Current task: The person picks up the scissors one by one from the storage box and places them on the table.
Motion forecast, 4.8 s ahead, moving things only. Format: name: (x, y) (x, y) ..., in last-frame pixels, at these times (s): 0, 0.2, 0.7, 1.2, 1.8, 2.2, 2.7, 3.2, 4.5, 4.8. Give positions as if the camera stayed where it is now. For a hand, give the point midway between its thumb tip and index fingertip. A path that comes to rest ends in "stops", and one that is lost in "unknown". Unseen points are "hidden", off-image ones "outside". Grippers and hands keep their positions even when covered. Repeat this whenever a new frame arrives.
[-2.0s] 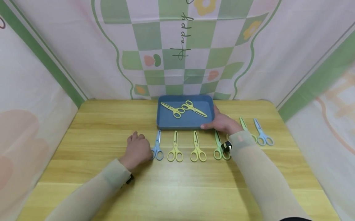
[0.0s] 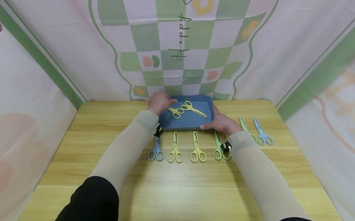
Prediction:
left hand: (182, 101) (186, 102) (192, 103) (191, 108) (191, 110) (193, 113) (191, 111) (189, 107) stops

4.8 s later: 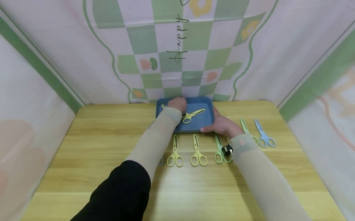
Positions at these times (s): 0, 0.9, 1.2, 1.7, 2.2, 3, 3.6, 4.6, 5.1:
yellow craft scissors: (191, 115) (187, 114) (186, 111) (178, 110) (153, 114) (139, 126) (142, 128) stops
left hand: (191, 107) (184, 109) (182, 109) (172, 111) (148, 119) (138, 129) (141, 133) (144, 133) (145, 131)

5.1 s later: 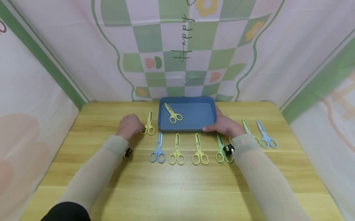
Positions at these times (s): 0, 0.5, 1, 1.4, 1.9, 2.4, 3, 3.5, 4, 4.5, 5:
yellow craft scissors: (172, 114) (172, 114) (172, 114) (172, 114) (175, 115) (176, 115) (176, 116) stops
left hand: (147, 129) (158, 107) (176, 108) (178, 112) (179, 114) (180, 113) (180, 113) (181, 114) (180, 116) stops

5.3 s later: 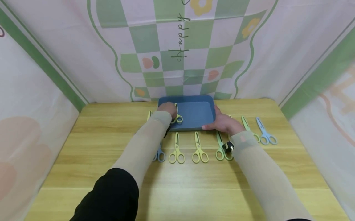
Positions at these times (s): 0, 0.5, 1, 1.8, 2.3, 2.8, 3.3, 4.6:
yellow craft scissors: (177, 115) (177, 110) (169, 110) (144, 115) (131, 124) (131, 126) (133, 125) (135, 125)
left hand: (178, 116) (176, 113) (167, 112) (142, 121) (129, 129) (130, 131) (131, 130) (133, 131)

